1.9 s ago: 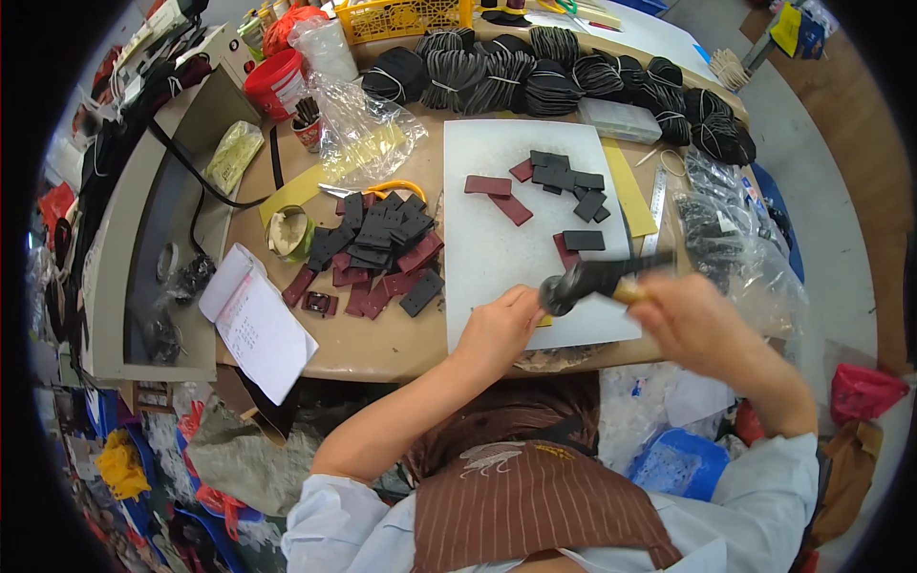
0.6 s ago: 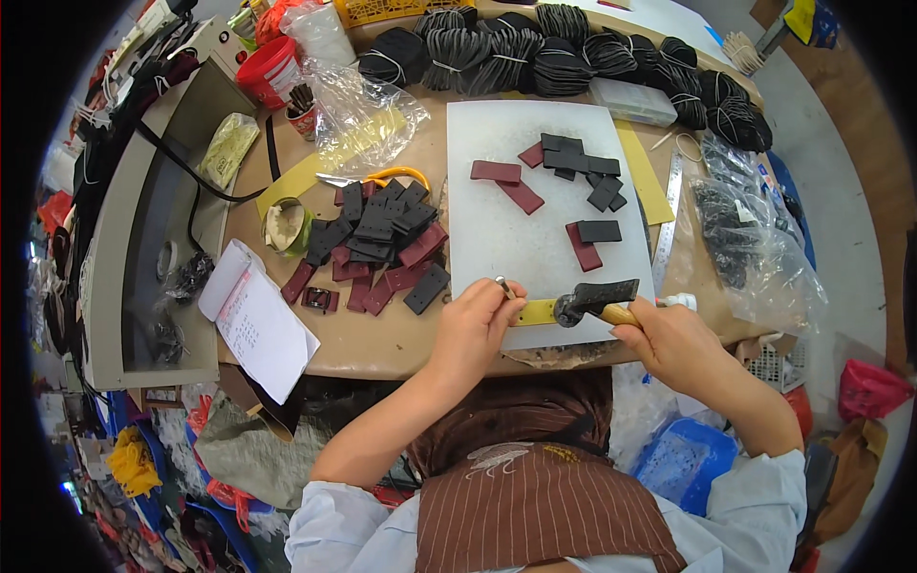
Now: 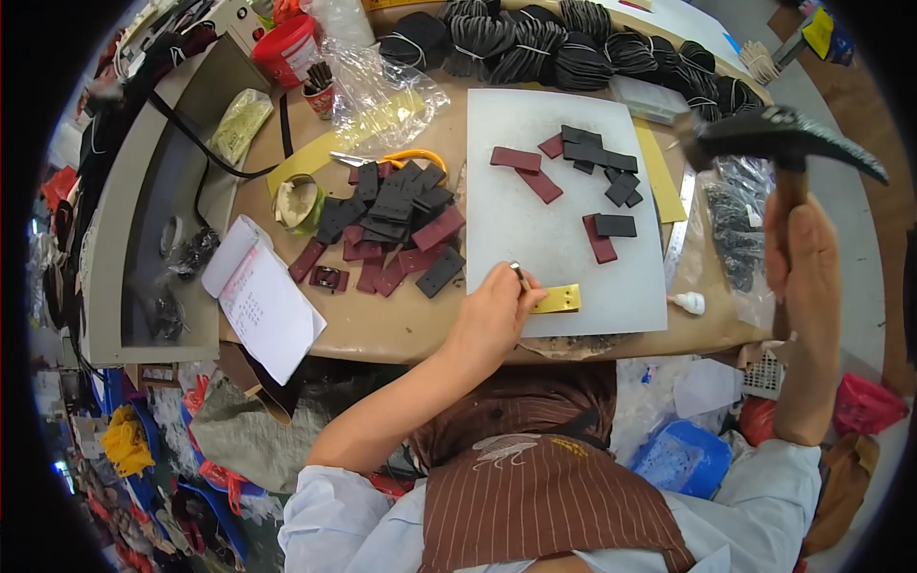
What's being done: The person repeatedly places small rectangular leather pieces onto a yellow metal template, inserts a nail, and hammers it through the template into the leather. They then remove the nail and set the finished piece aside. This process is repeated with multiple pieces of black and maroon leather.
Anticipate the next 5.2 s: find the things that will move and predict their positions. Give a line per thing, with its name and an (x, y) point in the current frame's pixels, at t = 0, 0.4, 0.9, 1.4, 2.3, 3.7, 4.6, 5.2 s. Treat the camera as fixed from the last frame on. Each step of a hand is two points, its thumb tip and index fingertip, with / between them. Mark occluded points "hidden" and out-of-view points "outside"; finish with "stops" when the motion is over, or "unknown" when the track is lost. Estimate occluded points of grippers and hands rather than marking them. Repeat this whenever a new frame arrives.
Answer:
claw hammer with wooden handle: (791, 183) (715, 216) (704, 248) stops
nail-like metal punch: (519, 274) (518, 276) (527, 286) (314, 201) (463, 132) (504, 300) (525, 277) (538, 263)
yellow template with holes: (556, 299) (555, 298) (547, 301) (477, 374) (571, 249) (571, 249) (555, 244) (542, 290)
maroon leather piece: hidden hidden (520, 307) (378, 198) (369, 194) stops
maroon leather piece: (516, 159) (516, 159) (516, 159) (516, 159) (504, 155) (539, 310) (540, 305) hidden
maroon leather piece: (540, 183) (540, 183) (540, 183) (540, 183) (540, 183) (538, 305) (540, 302) hidden
left hand: (540, 289)/(521, 294) (530, 289)/(514, 291) (526, 322)/(522, 295) (377, 228)/(344, 240) (490, 185)/(455, 177) (514, 330)/(504, 306) (524, 322)/(515, 305) (541, 301)/(520, 290)
right hand: (811, 197)/(773, 213) (701, 229)/(696, 222) (583, 302)/(581, 270) (523, 340)/(521, 335) (593, 242)/(595, 224) (567, 320)/(555, 277) (568, 253)/(580, 235) (552, 278)/(546, 270)

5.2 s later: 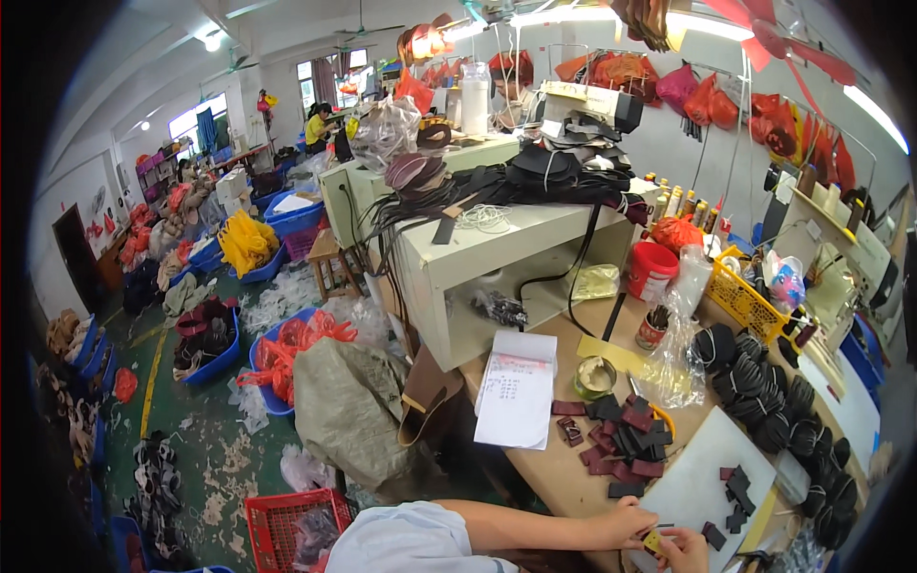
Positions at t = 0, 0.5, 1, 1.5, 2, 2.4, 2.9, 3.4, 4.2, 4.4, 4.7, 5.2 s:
claw hammer with wooden handle: outside outside outside outside outside outside outside outside (731, 557) (829, 539) (719, 568) (804, 539)
nail-like metal punch: (662, 527) (642, 528) (628, 529) (631, 527) (639, 525) (636, 529) (630, 529) (670, 526) (665, 527) (663, 528) (667, 538) (666, 542)
yellow template with holes: (652, 541) (639, 544) (632, 544) (640, 542) (645, 543) (645, 546) (644, 545) (658, 549) stops
left hand: (639, 549)/(640, 533) (625, 549)/(620, 534) (612, 548)/(628, 530) (617, 549)/(631, 533) (627, 549)/(628, 532) (623, 547)/(635, 532) (622, 544)/(634, 530) (666, 539)/(663, 538) (663, 549)/(661, 539) (660, 544)/(656, 536) (660, 556)/(657, 545) (660, 554)/(656, 544)
right hand: (662, 540)/(660, 535) (646, 542)/(646, 541) (643, 544)/(644, 544) (649, 547)/(651, 549) (649, 545)/(649, 546) (672, 557)/(681, 544) (648, 566)/(653, 558) (657, 570)/(657, 558) outside (823, 559)/(802, 570) outside (765, 565)/outside

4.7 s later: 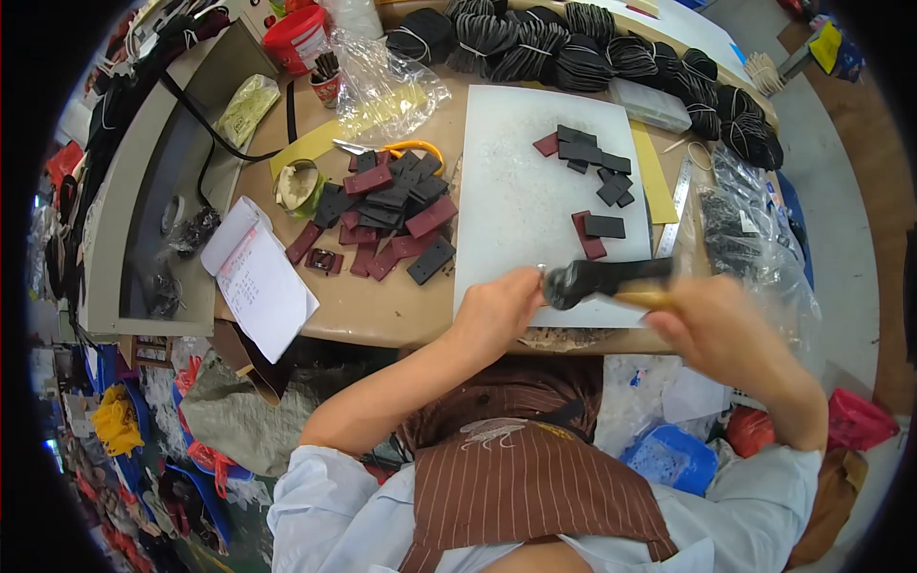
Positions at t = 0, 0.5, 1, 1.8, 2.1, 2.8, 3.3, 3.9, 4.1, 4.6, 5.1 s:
claw hammer with wooden handle: (640, 294) (755, 196) (607, 308) (626, 270) (859, 219) (710, 254) stops
nail-like metal punch: (542, 272) (546, 276) (522, 250) (499, 274) (513, 275) (501, 274) (381, 190) (443, 141) (483, 270) (441, 280) (472, 272)
yellow template with holes: (545, 296) (550, 300) (535, 300) (526, 299) (541, 294) (526, 299) (564, 273) (572, 269) (572, 269) (572, 269) hidden
maroon leather piece: (546, 145) (546, 145) (546, 145) (546, 145) (546, 145) (546, 145) (546, 145) (514, 172) (528, 288) (531, 290) (535, 294)
maroon leather piece: (589, 236) (589, 236) (589, 236) (589, 236) (589, 236) (589, 236) (589, 236) (589, 230) (583, 229) (596, 252) (537, 285)
left hand: (556, 296)/(536, 288) (553, 294)/(535, 288) (534, 275)/(525, 274) (517, 290)/(502, 290) (526, 291)/(507, 292) (507, 309)/(499, 282) (436, 227)/(405, 207) (492, 198)/(455, 189) (503, 308)/(477, 296) (481, 313)/(443, 304) (506, 318)/(472, 302)
right hand: (730, 272)/(730, 280) (714, 249)/(716, 260) (616, 328)/(639, 322) (654, 299)/(672, 301) (861, 198)/(821, 202) (631, 276)/(636, 244) (581, 278)/(582, 271) (599, 250)/(600, 239) (587, 255)/(587, 237) (609, 276)/(610, 246) (566, 303)/(555, 272)

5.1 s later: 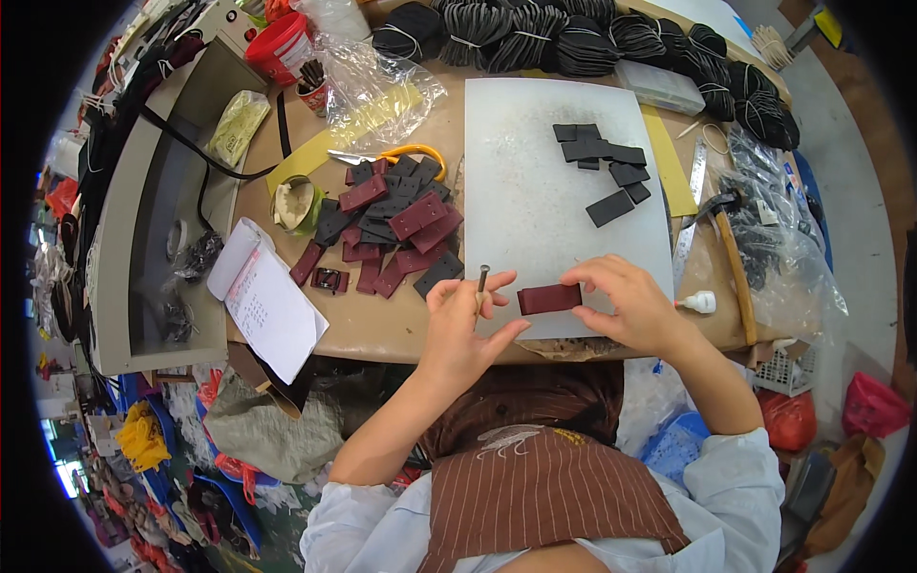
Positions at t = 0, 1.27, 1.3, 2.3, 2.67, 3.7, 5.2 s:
nail-like metal punch: (481, 282) (503, 256) (507, 257) (510, 277) (513, 287) (515, 279) (507, 298)
yellow template with holes: hidden (482, 382) (490, 396) (627, 247) (627, 247) (546, 293) (548, 302)
left hand: (519, 327)/(482, 315) (518, 303)/(490, 297) (521, 304)/(494, 299) (521, 320)/(498, 310) (522, 322)/(502, 314) (528, 318)/(500, 312) (521, 324)/(495, 321)
right hand: (581, 310)/(569, 278) (511, 393)/(500, 377) (525, 393)/(510, 377) (577, 319)/(573, 251) (579, 320)/(571, 275) (556, 296)/(547, 285) (579, 314)/(572, 298)

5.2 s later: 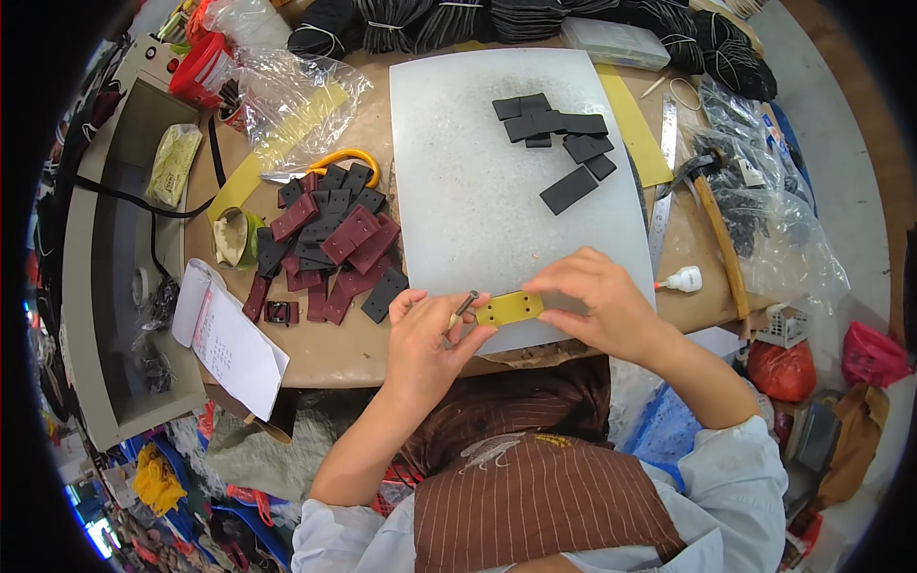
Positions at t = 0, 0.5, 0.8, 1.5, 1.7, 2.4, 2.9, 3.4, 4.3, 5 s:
claw hammer with wooden handle: (712, 212) (712, 212) (712, 212) (651, 306) (839, 210) (609, 303) (608, 300) (767, 234) (707, 209) (701, 223)
nail-like metal punch: (466, 305) (434, 243) (514, 269) (511, 257) (510, 253) (502, 246) (476, 272) (468, 282) (408, 232) (460, 147)
yellow template with holes: (509, 308) (508, 306) (527, 304) (534, 302) (528, 297) (521, 305) (506, 309) (512, 304) (512, 305) (536, 235)
maroon leather piece: hidden hidden hidden hidden hidden hidden hidden (517, 317) (490, 316) (356, 203)
maroon leather piece: hidden hidden hidden hidden hidden hidden hidden hidden (489, 311) (325, 200)
left hand: (485, 331)/(455, 334) (464, 277)/(470, 268) (517, 284)/(515, 284) (537, 286)/(524, 280) (528, 279)/(506, 283) (522, 276)/(506, 273) (491, 289)/(482, 291) (494, 293)/(475, 291) (457, 278)/(440, 267) (372, 218)/(341, 225)
right hand: (547, 314)/(537, 298) (551, 314)/(540, 313) (572, 291)/(559, 278) (717, 312)/(710, 298) (844, 242)/(799, 252) (623, 326)/(649, 314) (623, 321)/(649, 310) (754, 280)/(718, 280) (692, 210)/(701, 182) (563, 245)/(557, 220)

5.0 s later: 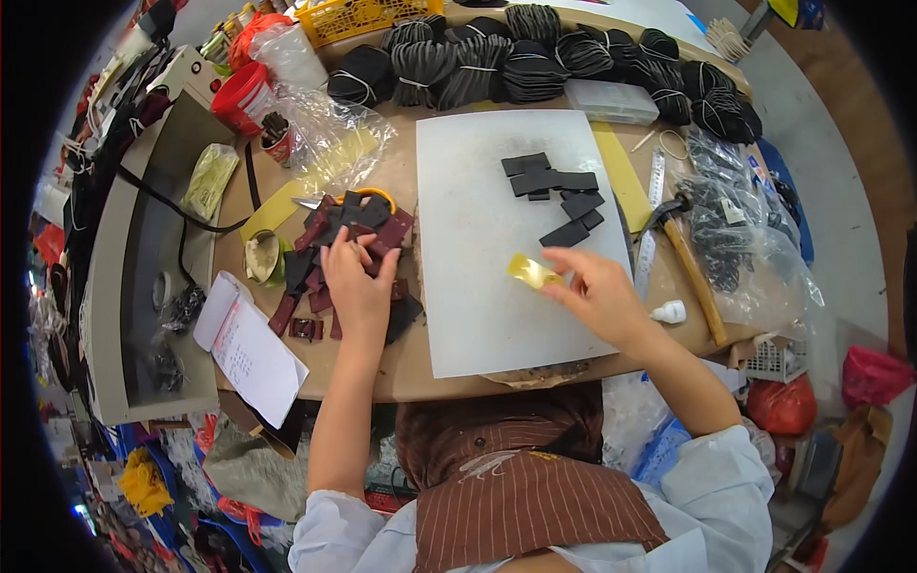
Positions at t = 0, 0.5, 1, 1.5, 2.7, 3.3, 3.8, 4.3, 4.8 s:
nail-like metal punch: (474, 198) (502, 159) (473, 329) (471, 327) (476, 321) (484, 323) (483, 317) (476, 315) (467, 327)
yellow template with holes: (534, 272) (528, 269) (528, 269) (528, 269) (528, 269) (512, 264) (492, 340) stops
black leather piece: (534, 182) (525, 189) (507, 336) (510, 338) (504, 341) (508, 338) (497, 347) hidden hidden
black leather piece: (582, 203) (574, 209) (575, 251) (502, 337) (501, 340) (501, 338) (487, 347) hidden hidden
left hand: (395, 255)/(368, 257) (514, 214)/(489, 203) (490, 367)/(466, 346) (493, 364)/(456, 362) (484, 356)/(453, 350) (489, 354)/(457, 353) (492, 357)/(460, 350) (490, 354)/(456, 351) (484, 357)/(454, 351)
right hand: (559, 284)/(554, 262) (601, 219)/(592, 193) (597, 268)/(591, 220) (540, 343)/(519, 302) (543, 322)/(540, 312) (529, 265)/(539, 249) (511, 324)/(508, 323) (518, 327)/(520, 319) (538, 350)/(533, 338)

